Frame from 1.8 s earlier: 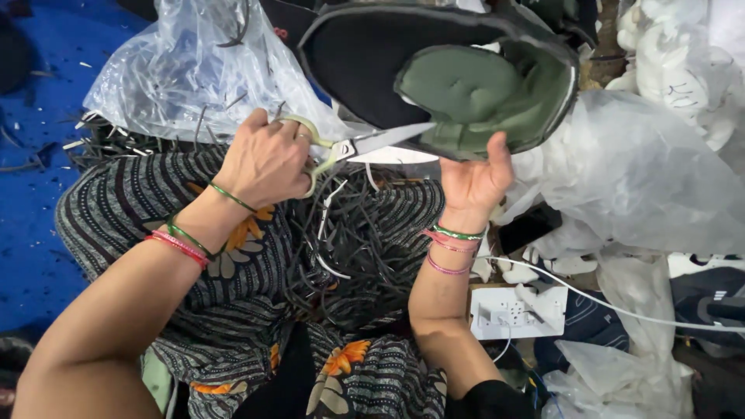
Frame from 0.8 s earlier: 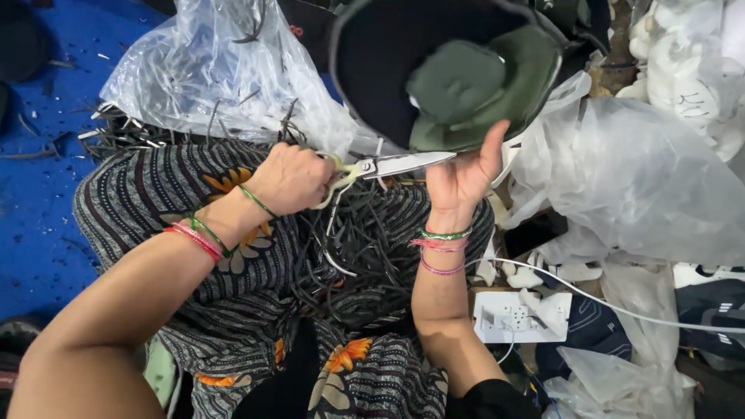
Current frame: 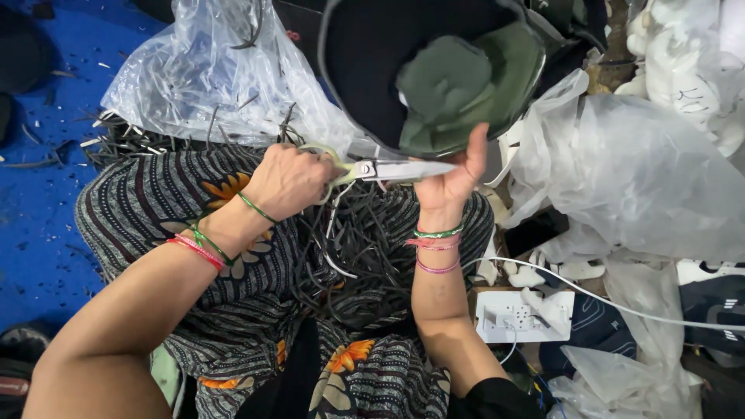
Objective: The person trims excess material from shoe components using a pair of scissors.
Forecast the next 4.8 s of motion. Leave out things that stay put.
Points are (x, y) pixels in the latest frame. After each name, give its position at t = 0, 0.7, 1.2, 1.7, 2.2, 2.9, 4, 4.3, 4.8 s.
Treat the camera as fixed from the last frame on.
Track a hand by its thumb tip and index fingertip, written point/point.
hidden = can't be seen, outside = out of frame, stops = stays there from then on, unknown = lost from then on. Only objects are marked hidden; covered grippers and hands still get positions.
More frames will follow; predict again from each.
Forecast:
scissors with pale green handles: (367, 170) (224, 64) (202, 51) (206, 39) (242, 67) (287, 104) (360, 151) (372, 172) (373, 162)
black shoe upper with green lining: (433, 72) (379, 95) (365, 110) (381, 110) (331, 147) (371, 76) (475, 82) (456, 83) (451, 92)
left hand: (323, 171)/(318, 168) (290, 96)/(281, 103) (264, 85)/(265, 106) (260, 77)/(247, 78) (311, 137)/(317, 123) (343, 161)/(332, 148) (361, 202)/(339, 192) (352, 212)/(338, 191) (356, 208)/(346, 199)
right hand: (487, 132)/(468, 99) (447, 142)/(452, 101) (400, 192)/(410, 165) (388, 162)/(391, 140) (328, 189)/(331, 149) (403, 140)/(397, 92) (447, 139)/(473, 99) (438, 146)/(465, 100) (416, 144)/(435, 103)

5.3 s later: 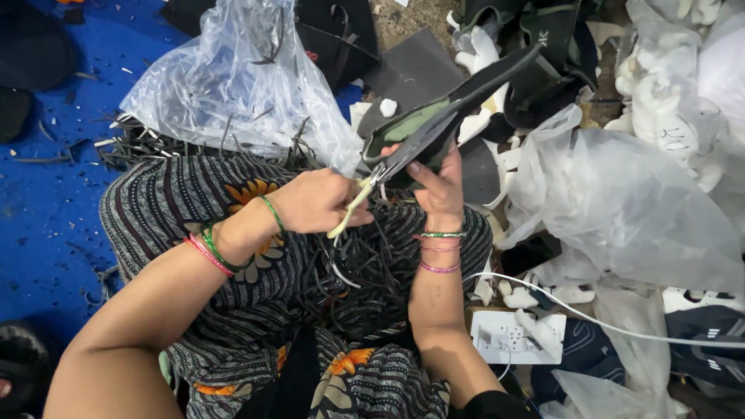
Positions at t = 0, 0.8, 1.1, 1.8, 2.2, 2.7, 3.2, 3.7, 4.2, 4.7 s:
scissors with pale green handles: (376, 175) (378, 173) (378, 174) (369, 168) (366, 165) (364, 166) (356, 162) (359, 164) (372, 176) (372, 180)
black shoe upper with green lining: (440, 122) (436, 120) (430, 122) (429, 125) (423, 126) (425, 134) (438, 142) (418, 127) (464, 117) (465, 117)
left hand: (367, 220)/(350, 211) (373, 222)/(351, 214) (366, 227)/(360, 216) (355, 218)/(355, 217) (362, 207)/(349, 215) (345, 218)/(356, 220) (335, 211)/(341, 220) (340, 213)/(342, 225) (347, 232)/(361, 238) (355, 230)/(357, 240)
right hand: (410, 163)/(415, 136) (403, 166)/(409, 142) (402, 171)/(409, 143) (407, 174)/(414, 133) (403, 175)/(409, 135) (411, 189)/(410, 155) (420, 189)/(424, 159) (426, 149)/(437, 129) (427, 147)/(467, 112) (424, 153)/(464, 117)

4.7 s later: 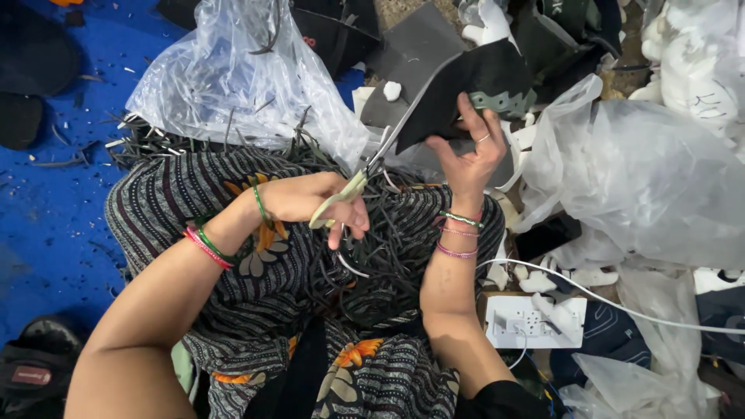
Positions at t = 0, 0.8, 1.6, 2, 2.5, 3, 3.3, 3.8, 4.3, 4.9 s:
scissors with pale green handles: (371, 166) (373, 168) (370, 164) (373, 163) (357, 139) (355, 152) (372, 168) (292, 79) (385, 92) (338, 60)
black shoe upper with green lining: (466, 95) (475, 95) (458, 95) (461, 96) (451, 99) (382, 89) (423, 133) (391, 104) (474, 54) hidden
left hand: (355, 219)/(359, 229) (352, 222)/(354, 231) (365, 216)/(358, 226) (367, 212)/(362, 222) (366, 191)/(351, 209) (353, 162)/(347, 144) (368, 192)/(374, 166) (352, 127)/(322, 145) (388, 139)/(349, 123) (373, 114)/(357, 89)
right hand: (425, 136)/(464, 95) (440, 130)/(457, 122) (424, 136)/(435, 127) (424, 137)/(434, 130) (417, 137)/(425, 132) (428, 123)/(423, 109) (458, 145)/(436, 136) (467, 129)/(441, 114) (508, 30)/(511, 11) (541, 91)/(594, 50)

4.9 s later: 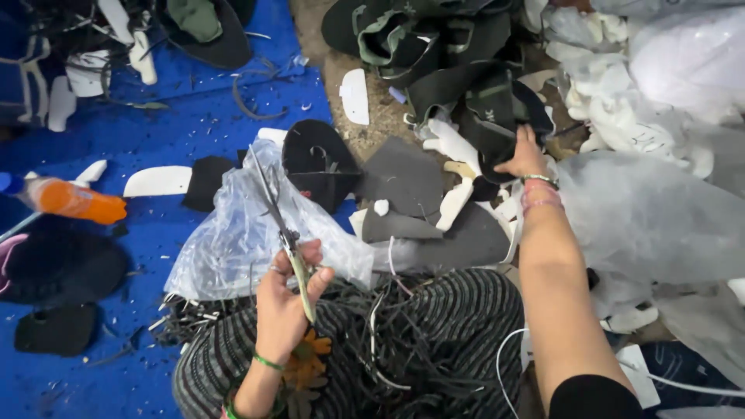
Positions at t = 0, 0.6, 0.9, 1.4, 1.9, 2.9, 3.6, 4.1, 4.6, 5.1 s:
scissors with pale green handles: (287, 239) (314, 240) (294, 306) (316, 305) (255, 308) (332, 302) (359, 305) (370, 304) (387, 298) (382, 273)
black shoe upper with green lining: (503, 122) (390, 173) (417, 169) (361, 252) (321, 270) (380, 233) (411, 223) (403, 225) (385, 227) (371, 245)
black shoe upper with green lining: hidden (417, 136) (402, 142) (378, 152) (355, 161) stops
left hand: (330, 273)/(313, 252) (352, 276)/(335, 252) (341, 297)/(305, 282) (355, 342)/(360, 297) (302, 325)/(309, 273) (367, 343)/(346, 333) (347, 338)/(327, 314) (350, 336)/(331, 316) (393, 336)/(374, 309) (378, 314)/(356, 305)
right hand: (495, 165)/(524, 119) (404, 203)/(409, 191) (440, 207)/(442, 210) (460, 267)/(449, 308) (367, 361)/(365, 328) (461, 242)/(451, 235) (496, 224)/(459, 203) (492, 218)/(451, 205) (473, 214)/(451, 219) (440, 245)/(428, 221)

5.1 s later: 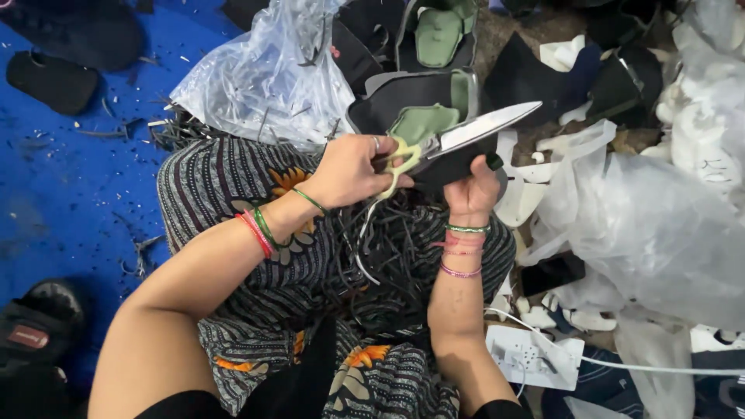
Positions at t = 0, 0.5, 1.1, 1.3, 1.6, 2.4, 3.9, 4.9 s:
scissors with pale green handles: (430, 145) (382, 166) (397, 179) (393, 171) (398, 172) (397, 165) stops
black shoe upper with green lining: (419, 126) (452, 134) (457, 129) (471, 117) (456, 112) (460, 106) (455, 113) (465, 111)
left hand: (406, 182)/(387, 166) (368, 201)/(350, 175) (355, 189)/(349, 174) (353, 186)/(348, 175) (370, 198)/(356, 173) (372, 197)/(355, 169) (383, 198)/(359, 190) (375, 199)/(353, 189)
right hand: (481, 160)/(480, 134) (538, 173)/(511, 121) (535, 166)/(516, 115) (536, 165)/(530, 114) (505, 159)/(498, 133) (499, 154)/(497, 127) (462, 154)/(484, 123) (480, 155)/(489, 128)

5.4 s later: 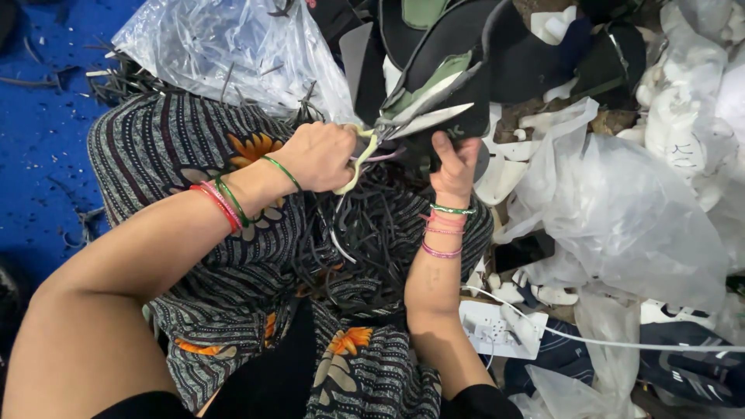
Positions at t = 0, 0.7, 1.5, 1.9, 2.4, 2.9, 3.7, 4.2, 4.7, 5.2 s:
scissors with pale green handles: (383, 129) (391, 143) (391, 139) (392, 134) (392, 144) (386, 135) (395, 138) (385, 119) (396, 174) (399, 151)
black shoe upper with green lining: (440, 87) (448, 87) (442, 89) (456, 84) (448, 85) (462, 85) (468, 82) (505, 82) (459, 89) (488, 94)
left hand: (347, 165)/(338, 152) (363, 183)/(348, 161) (360, 176)/(346, 159) (368, 179)/(341, 158) (366, 188)/(341, 159) (361, 171)/(342, 159) (369, 169)/(353, 163) (380, 172)/(353, 161) (360, 214)/(350, 196) (372, 189)/(358, 178)
right hand: (438, 136)/(454, 106) (450, 135)/(468, 107) (433, 137)/(452, 108) (437, 134)/(460, 109) (447, 140)/(463, 113) (439, 134)/(465, 108) (428, 133)/(452, 107) (457, 132)/(488, 108) (476, 156)/(484, 134) (484, 150)/(495, 123)

